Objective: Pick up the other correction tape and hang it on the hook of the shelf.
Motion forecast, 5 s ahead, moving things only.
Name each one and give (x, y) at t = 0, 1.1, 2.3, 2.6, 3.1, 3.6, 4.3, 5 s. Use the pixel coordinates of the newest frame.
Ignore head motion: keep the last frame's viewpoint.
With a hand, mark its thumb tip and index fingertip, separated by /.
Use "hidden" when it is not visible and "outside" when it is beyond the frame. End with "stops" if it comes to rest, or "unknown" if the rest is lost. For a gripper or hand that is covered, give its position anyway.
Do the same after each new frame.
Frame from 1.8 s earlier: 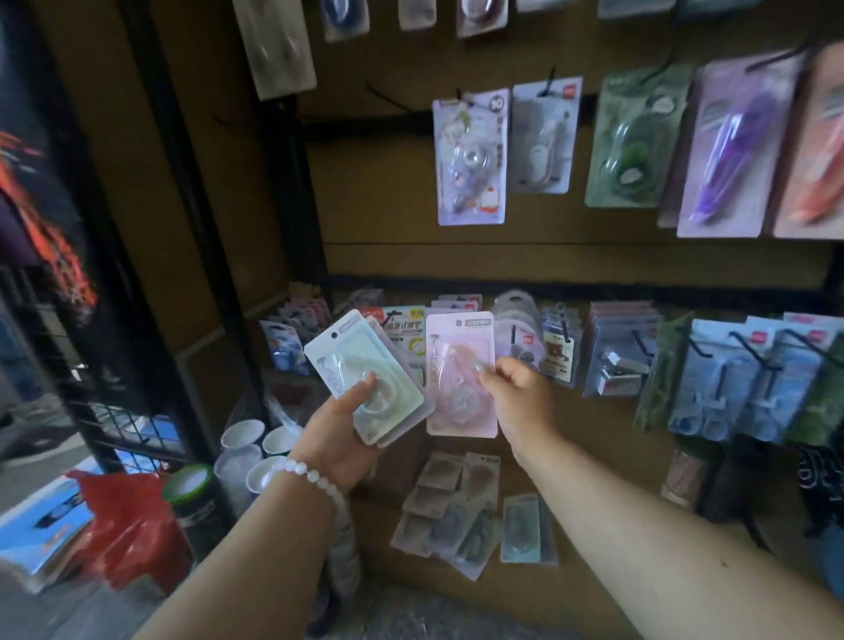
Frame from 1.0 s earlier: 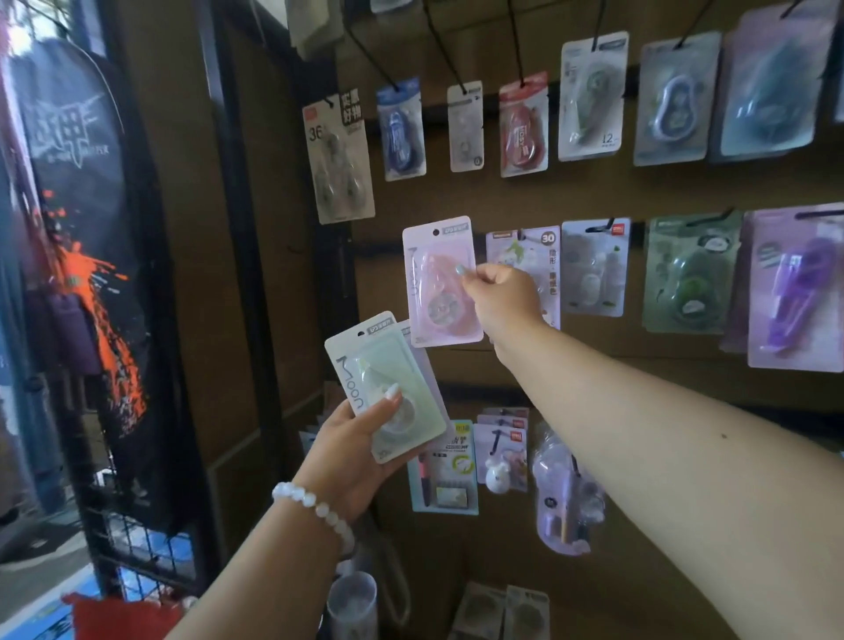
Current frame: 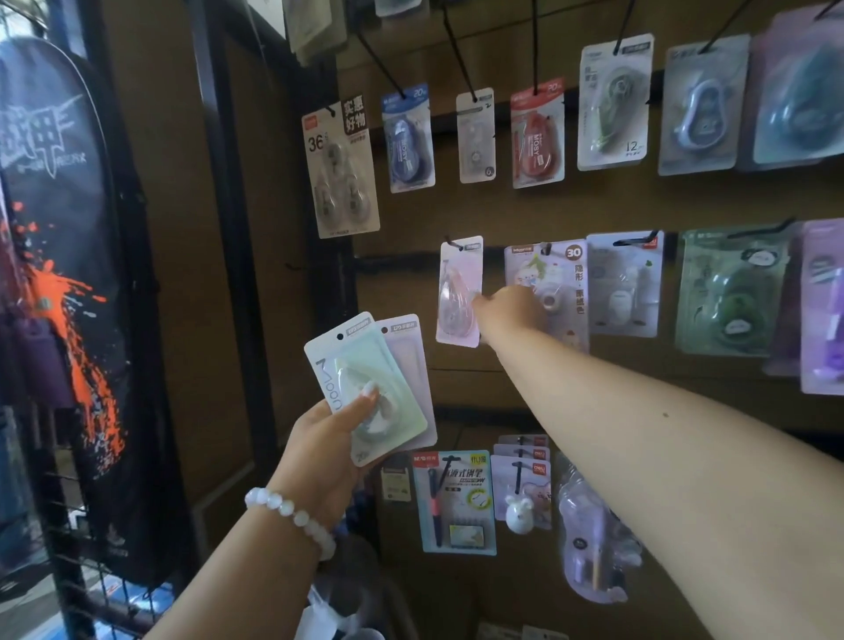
lavender correction tape pack: (411, 367) (448, 294) (485, 268) (485, 268) (485, 268) (485, 268) (485, 268) hidden
mint green Moon correction tape pack: (367, 388) (385, 346) (434, 313) (443, 291) (438, 283) (438, 285) (435, 282) (451, 286)
left hand: (376, 390)/(379, 384) (392, 341)/(391, 333) (410, 326)/(421, 326) (404, 338)/(412, 341) (406, 352)/(413, 349) (405, 358)/(416, 361) (397, 366)/(411, 375) (433, 259)/(436, 276)
right hand: (479, 291)/(489, 310) (459, 285)/(460, 314) (445, 319)/(444, 330) (451, 290)/(454, 299) (448, 275)/(453, 290) (446, 277)/(454, 298) (452, 266)/(462, 288) (464, 256)/(463, 279)

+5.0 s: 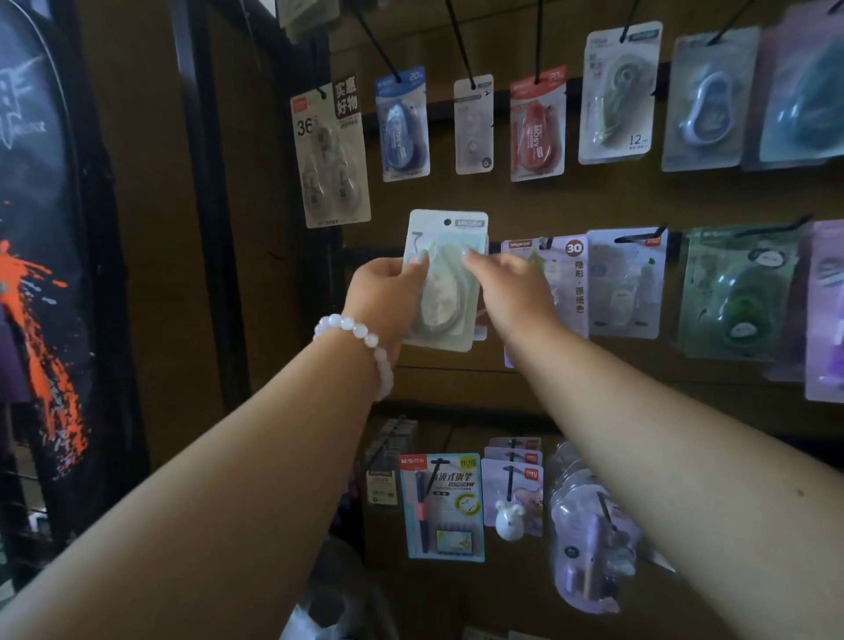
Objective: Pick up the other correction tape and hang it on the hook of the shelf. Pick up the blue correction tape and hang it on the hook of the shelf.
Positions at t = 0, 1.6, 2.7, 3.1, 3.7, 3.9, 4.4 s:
left hand: (426, 250)/(429, 269) (451, 284)/(431, 247) outside outside outside outside outside
right hand: (460, 248)/(458, 273) (475, 249)/(489, 219) outside outside outside outside outside

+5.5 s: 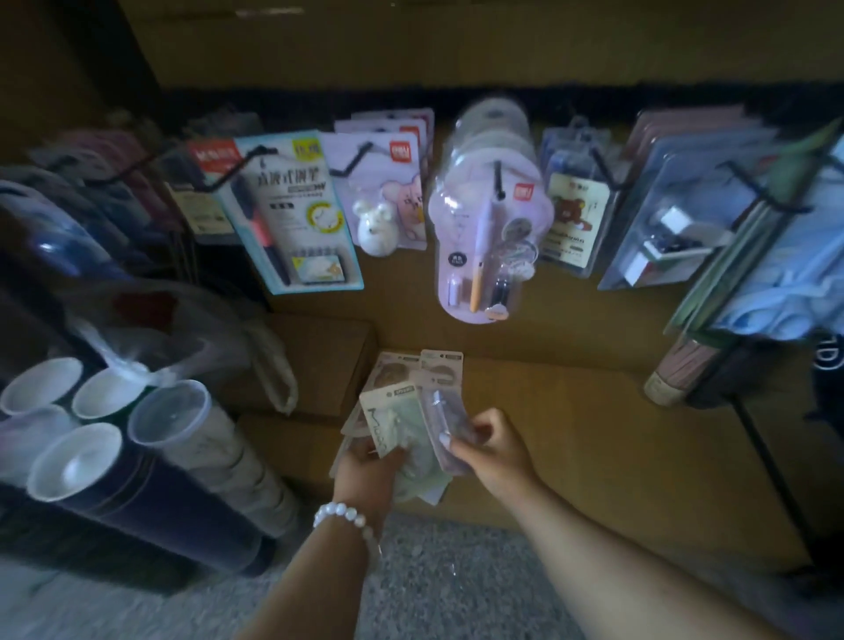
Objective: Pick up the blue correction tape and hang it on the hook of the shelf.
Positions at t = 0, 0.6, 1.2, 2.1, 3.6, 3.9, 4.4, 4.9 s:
mint green Moon correction tape pack: (401, 438) (291, 423) outside outside hidden hidden outside outside
lavender correction tape pack: (447, 429) (280, 540) hidden hidden hidden hidden hidden hidden
left hand: (415, 439)/(406, 439) (327, 421)/(336, 418) outside outside outside outside outside (192, 204)/(185, 220)
right hand: (442, 441)/(468, 433) (344, 429)/(385, 401) outside/(97, 41) unknown

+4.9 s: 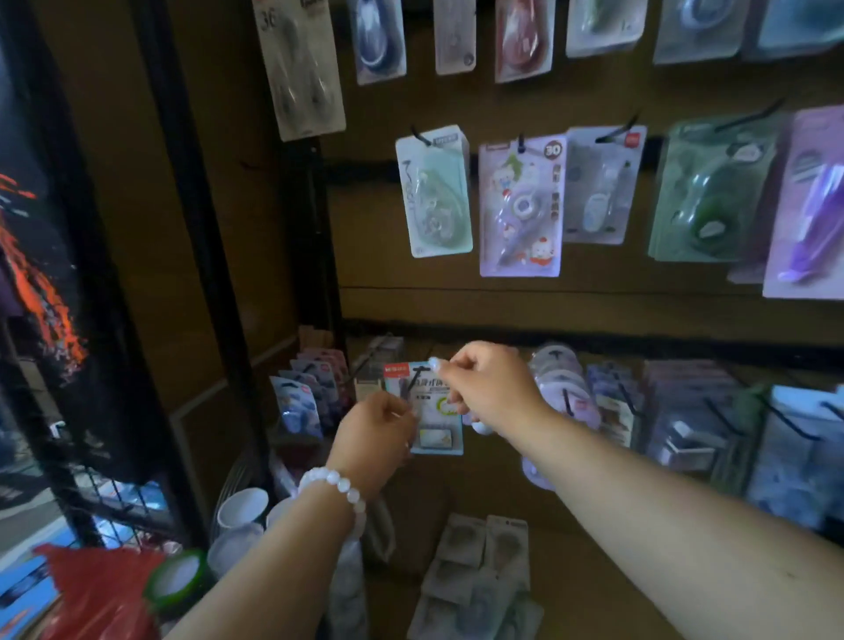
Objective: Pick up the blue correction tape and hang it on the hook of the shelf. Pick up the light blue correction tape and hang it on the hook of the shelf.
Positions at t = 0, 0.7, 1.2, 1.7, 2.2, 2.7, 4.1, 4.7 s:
light blue correction tape pack: (485, 607) (485, 607) (485, 607) (485, 607) (502, 607) (458, 637) outside outside
light blue correction tape pack: hidden hidden hidden hidden (490, 597) (490, 597) (434, 624) (431, 623)
left hand: (413, 407)/(411, 416) (467, 619)/(462, 617) outside outside outside (463, 639)/outside outside outside
right hand: (434, 360)/(450, 383) (542, 603)/(548, 619) (512, 630)/outside (482, 617)/(489, 635) (518, 621)/(516, 625) (508, 627)/outside outside outside

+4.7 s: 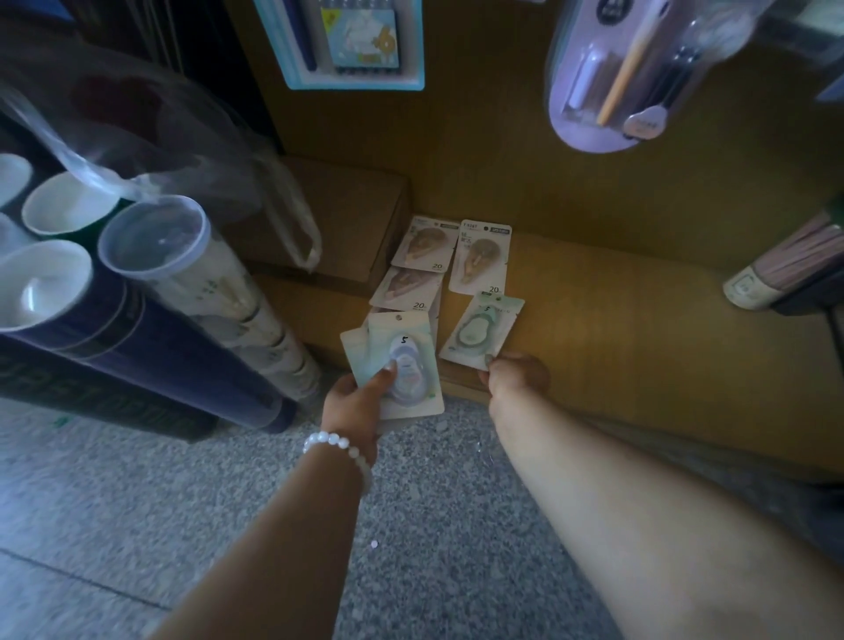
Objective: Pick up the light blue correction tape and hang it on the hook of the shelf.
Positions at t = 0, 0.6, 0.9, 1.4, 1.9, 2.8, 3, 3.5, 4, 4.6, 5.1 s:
white and green correction tape pack: (480, 331) (508, 324) hidden hidden hidden hidden hidden hidden hidden hidden hidden
light blue correction tape pack: (405, 366) (401, 326) (362, 286) (134, 190) hidden hidden hidden hidden hidden hidden hidden
light blue correction tape pack: (356, 354) (317, 325) (236, 301) hidden hidden hidden hidden hidden hidden hidden hidden
left hand: (396, 364)/(384, 368) (383, 315)/(362, 323) (366, 271)/(349, 281) (224, 196)/(230, 179) unknown
right hand: (484, 356)/(483, 356) (504, 347)/(504, 321) (477, 324)/(480, 303) (404, 146)/(387, 185) unknown

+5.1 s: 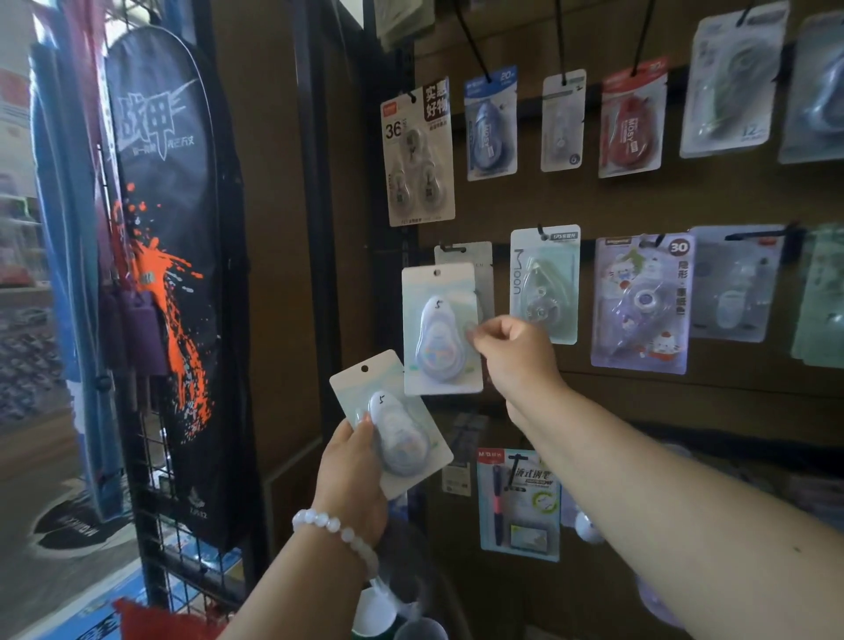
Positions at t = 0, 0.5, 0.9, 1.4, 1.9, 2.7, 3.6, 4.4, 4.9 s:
light blue correction tape pack: (442, 329) (434, 296) (434, 290) (435, 301) (477, 263) stops
light blue correction tape pack: (393, 424) (400, 429) (398, 433) (396, 439) (400, 426) (441, 293) (431, 292) stops
left hand: (371, 411)/(382, 405) (379, 415)/(390, 409) (376, 421)/(387, 413) (372, 426)/(388, 420) (377, 414)/(396, 415) (375, 404)/(403, 412) (382, 418)/(405, 425) (389, 427)/(414, 434) (408, 278)/(410, 281)
right hand: (467, 323)/(470, 340) (466, 288)/(464, 304) (467, 281)/(466, 297) (470, 292)/(469, 307) (445, 339)/(460, 353) (438, 290)/(444, 299) (425, 283)/(443, 305) (434, 275)/(446, 293) (430, 283)/(440, 290)

